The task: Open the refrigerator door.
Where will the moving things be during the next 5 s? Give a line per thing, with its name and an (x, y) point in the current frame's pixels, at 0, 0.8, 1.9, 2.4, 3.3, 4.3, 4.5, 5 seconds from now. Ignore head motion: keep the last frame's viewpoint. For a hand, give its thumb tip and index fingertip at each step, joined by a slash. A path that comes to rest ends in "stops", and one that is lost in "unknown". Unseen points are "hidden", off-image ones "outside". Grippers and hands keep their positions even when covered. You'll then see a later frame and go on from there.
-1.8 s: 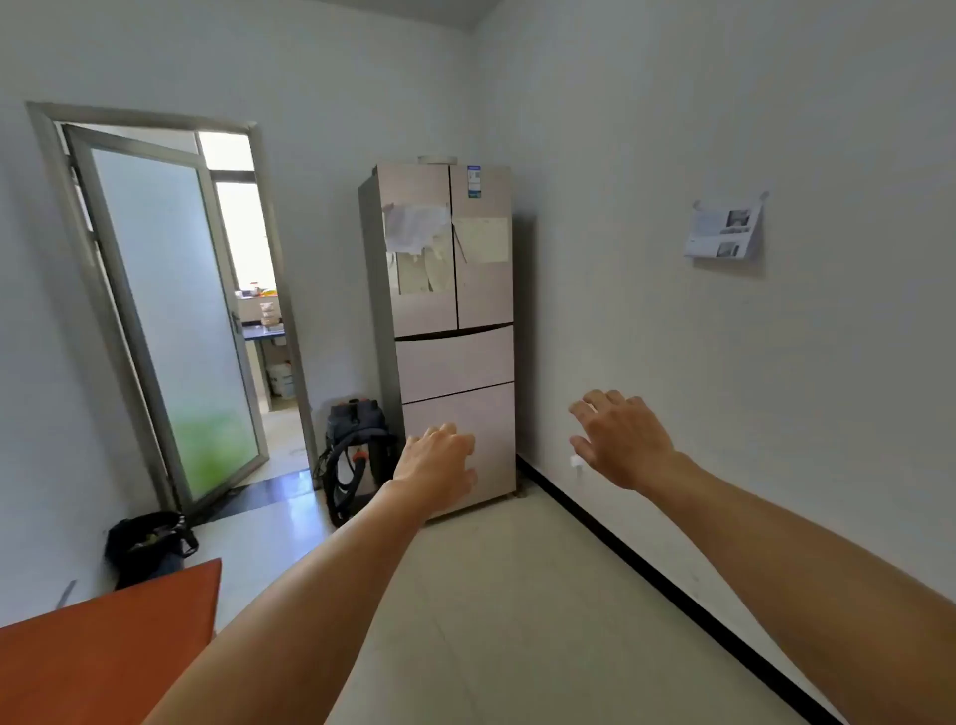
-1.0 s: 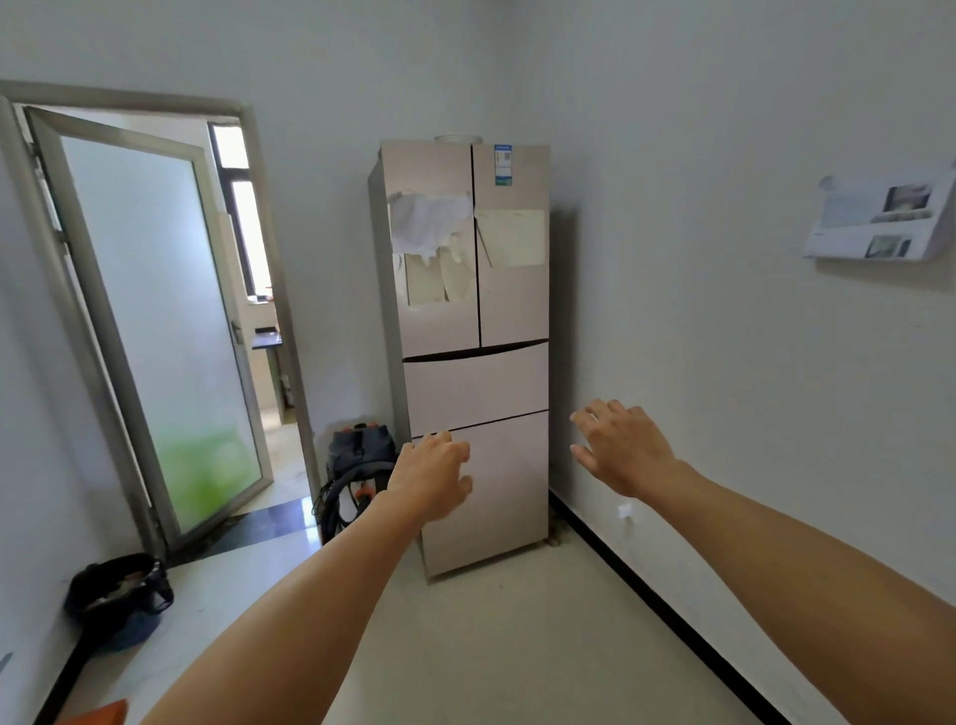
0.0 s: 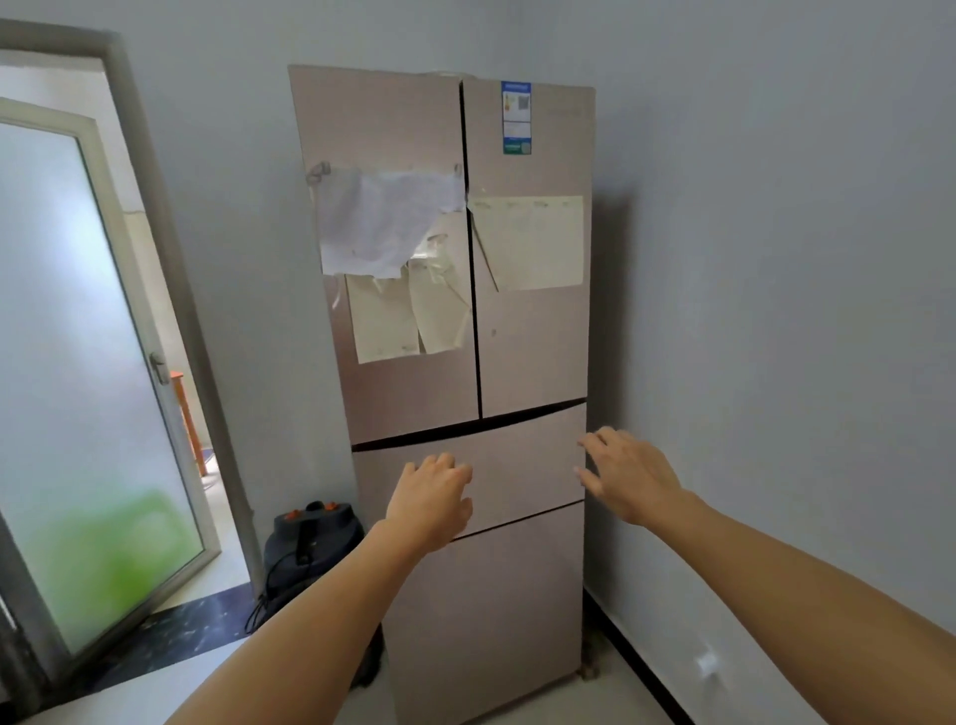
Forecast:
fridge door with blue energy label: (530, 250) (523, 256) (545, 268) (596, 244) (626, 228) (622, 258) stops
left hand: (471, 491)/(469, 471) (476, 369)/(480, 356) (508, 369)/(516, 355) (510, 365)/(507, 353) (627, 289)/(617, 281) (472, 400)/(475, 411) (436, 412)/(444, 425) (418, 409)/(436, 422)
right hand: (576, 464)/(582, 439) (519, 397)/(528, 402) (542, 401)/(529, 412) (600, 404)/(614, 394) (634, 376)/(644, 376) (540, 361)/(536, 353) (488, 347)/(488, 326) (463, 333)/(471, 316)

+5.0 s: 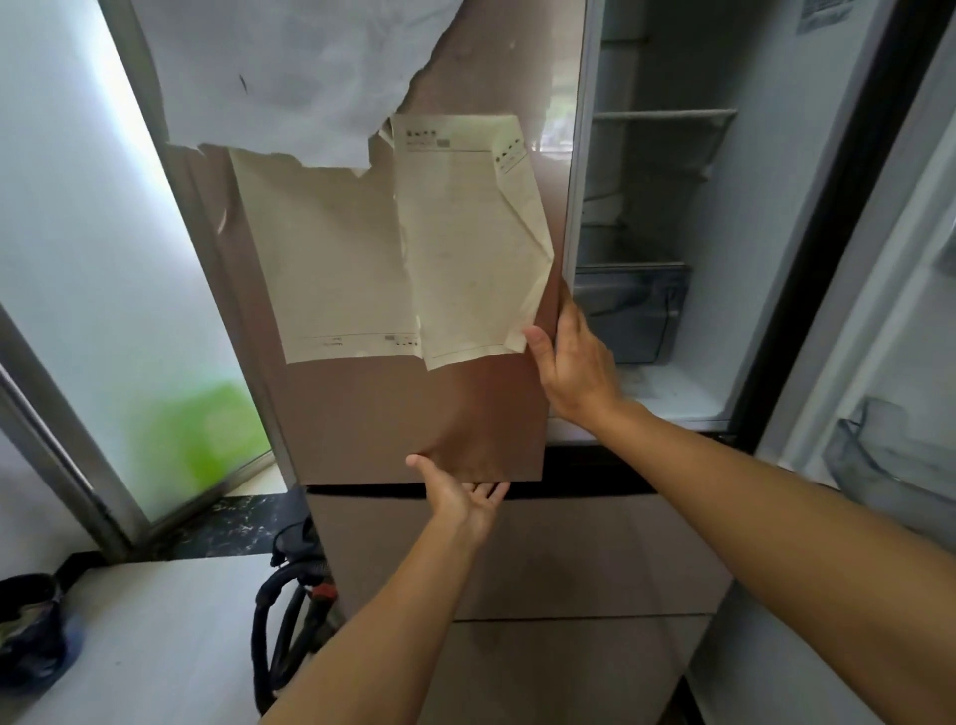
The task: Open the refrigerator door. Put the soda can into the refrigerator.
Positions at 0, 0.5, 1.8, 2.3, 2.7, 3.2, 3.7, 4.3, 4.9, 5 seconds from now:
fridge door with torn white paper: (381, 142) (357, 126) (57, 139) (90, 137) (137, 163) stops
left hand: (415, 450)/(458, 462) (413, 479)/(447, 488) outside outside outside unknown
right hand: (525, 320)/(557, 274) (502, 379)/(554, 300) (171, 535)/(229, 571) (76, 590)/(171, 556) outside unknown

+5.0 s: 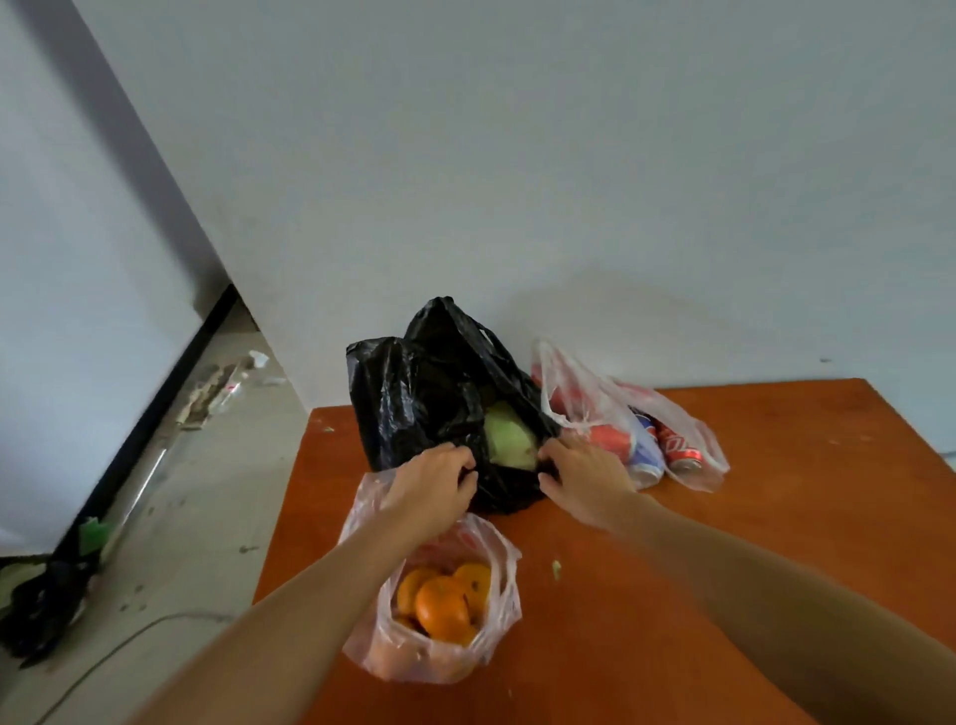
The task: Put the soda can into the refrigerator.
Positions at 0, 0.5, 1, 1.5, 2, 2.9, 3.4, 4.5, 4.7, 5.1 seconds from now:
red cola can: hidden hidden hidden (588, 398) (595, 404) outside hidden hidden hidden hidden
red cola can: (605, 441) (605, 441) (605, 441) (603, 433) (622, 436) outside hidden hidden hidden hidden
clear plastic bag of soda cans: (627, 426) (617, 425) (604, 433) (625, 428) stops
left hand: (476, 466)/(474, 463) (616, 421)/(628, 400) (586, 468)/(585, 465) (575, 404)/(586, 372) (576, 420)/(604, 383) outside unknown
right hand: (542, 469)/(542, 451) (655, 392)/(650, 387) (633, 394)/(637, 382) (609, 443)/(608, 419) (620, 453)/(634, 414) outside unknown

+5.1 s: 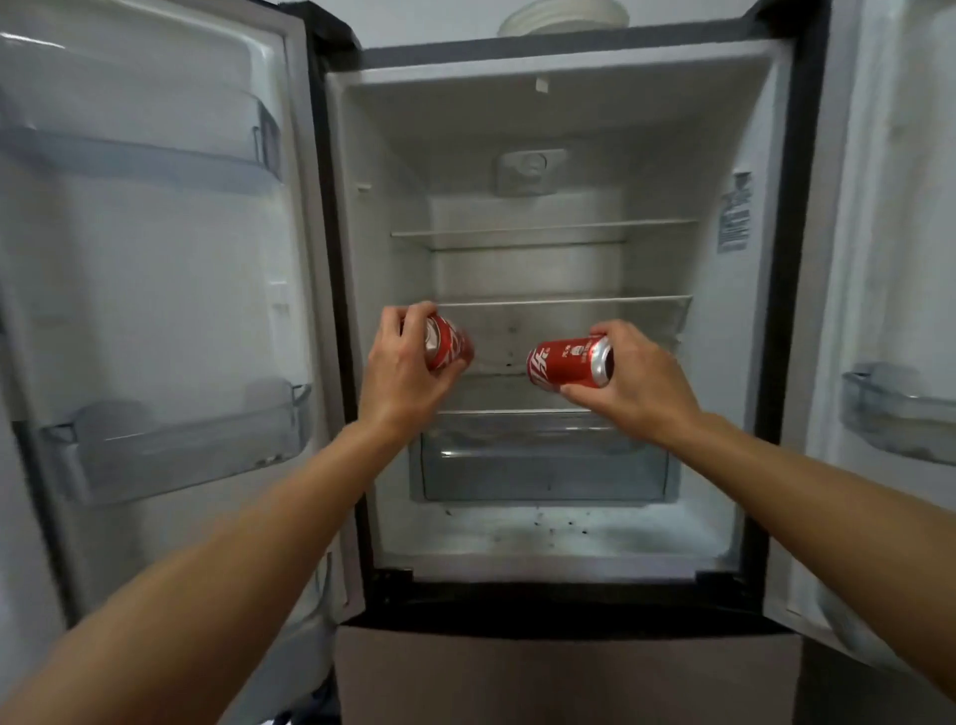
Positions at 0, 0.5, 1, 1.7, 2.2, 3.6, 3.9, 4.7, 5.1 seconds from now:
red cola can: (447, 344) (447, 277) (442, 282) (425, 283) (424, 284) hidden hidden hidden hidden
red cola can: (569, 363) (536, 277) (489, 280) (448, 282) (461, 284) hidden hidden hidden hidden
left hand: (465, 366)/(434, 313) (459, 291)/(445, 256) (437, 281)/(426, 257) (418, 319)/(420, 310) (410, 338)/(415, 323) unknown
right hand: (563, 393)/(591, 335) (528, 293)/(553, 253) (485, 287)/(493, 253) (430, 301)/(428, 262) (460, 285)/(460, 247) outside unknown

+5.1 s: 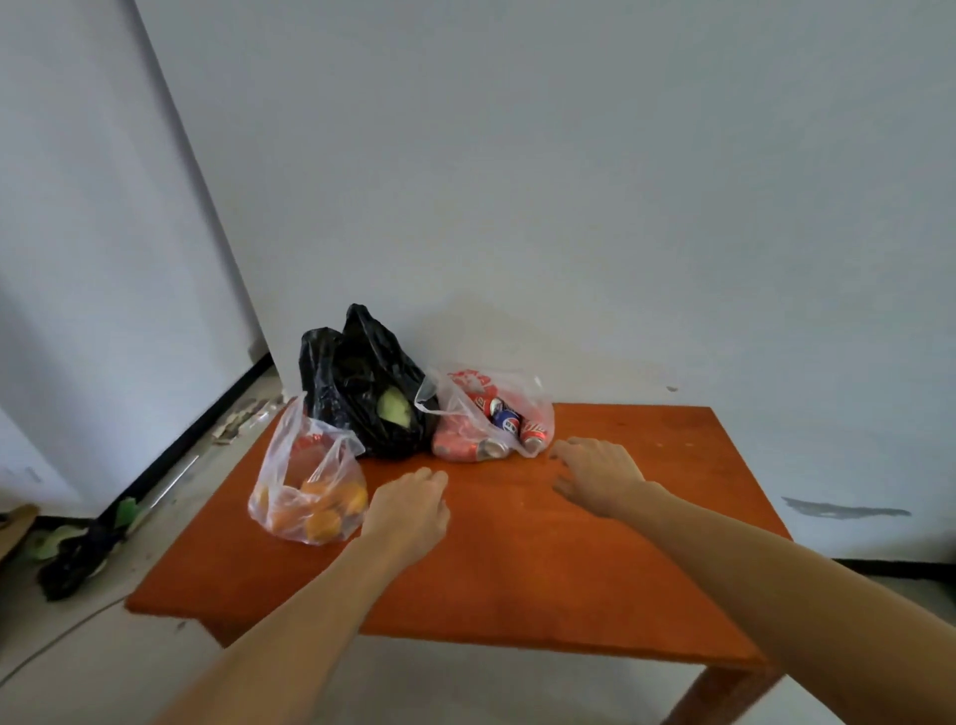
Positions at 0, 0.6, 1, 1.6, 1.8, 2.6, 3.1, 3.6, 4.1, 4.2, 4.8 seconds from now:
blue Pepsi can: (506, 417) (506, 417) (506, 417) (515, 418) (515, 421) (496, 445) (518, 395) (796, 521) hidden hidden hidden
red cola can: (535, 435) (535, 435) (535, 435) (535, 435) (539, 427) (535, 447) (581, 411) outside hidden hidden hidden
clear plastic bag of soda cans: (488, 416) (488, 416) (490, 414) (502, 429) (500, 418) (500, 418) (500, 418) (500, 418) hidden hidden hidden
left hand: (447, 493)/(446, 486) (477, 415)/(481, 407) (501, 412)/(503, 411) (519, 417)/(516, 406) (522, 428)/(518, 411) (494, 455)/(503, 425) (521, 414)/(530, 381) (776, 542)/(820, 503) unknown
right hand: (550, 474)/(547, 448) (515, 405)/(515, 398) (524, 407)/(514, 398) (550, 401)/(550, 403) (534, 397)/(538, 398) (530, 444)/(528, 419) (567, 420)/(582, 390) (939, 659)/outside unknown

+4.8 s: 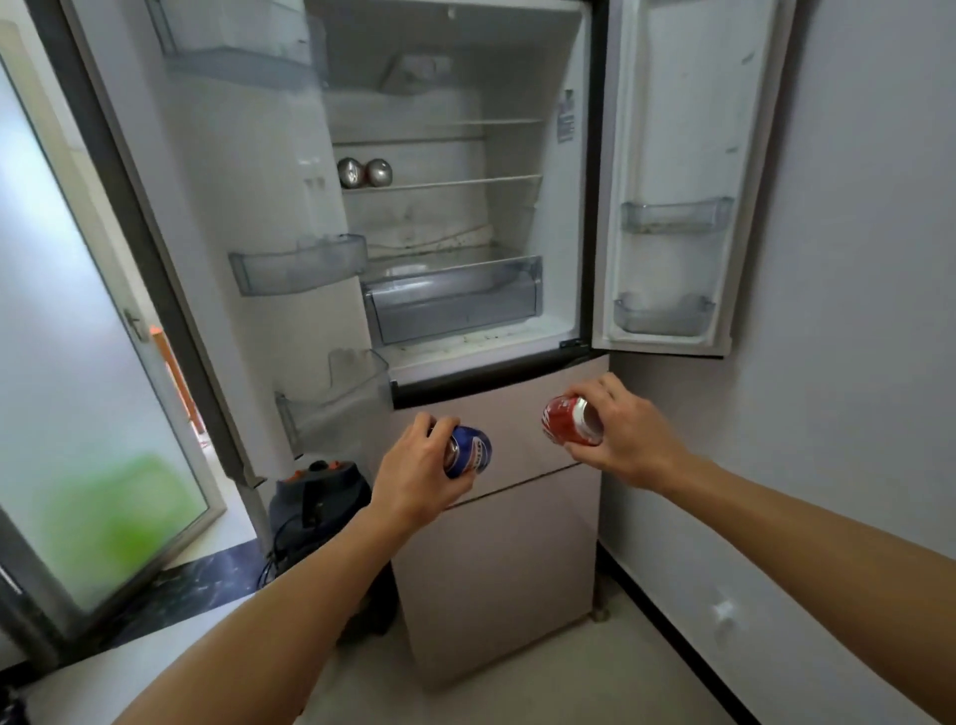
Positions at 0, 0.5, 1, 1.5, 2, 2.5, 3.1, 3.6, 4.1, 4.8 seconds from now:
blue Pepsi can: (465, 451) (466, 280) (428, 166) (416, 166) (413, 170) (408, 171) (435, 168) (435, 168) hidden hidden
red cola can: (572, 420) (534, 273) (475, 168) (448, 162) (433, 170) (428, 171) (450, 168) (450, 168) hidden hidden
left hand: (475, 474)/(459, 421) (474, 294)/(457, 265) (435, 178)/(414, 150) (421, 164)/(401, 152) (416, 167)/(403, 150) (404, 159)/(391, 159) (406, 170)/(397, 172) (429, 284)/(418, 284) (268, 581)/(253, 593) unknown
right hand: (565, 451)/(566, 394) (532, 289)/(533, 253) (474, 184)/(476, 151) (444, 174)/(449, 145) (430, 172)/(427, 146) (433, 175)/(424, 149) (456, 158)/(449, 145) (450, 268)/(440, 261) (324, 486)/(308, 479) unknown

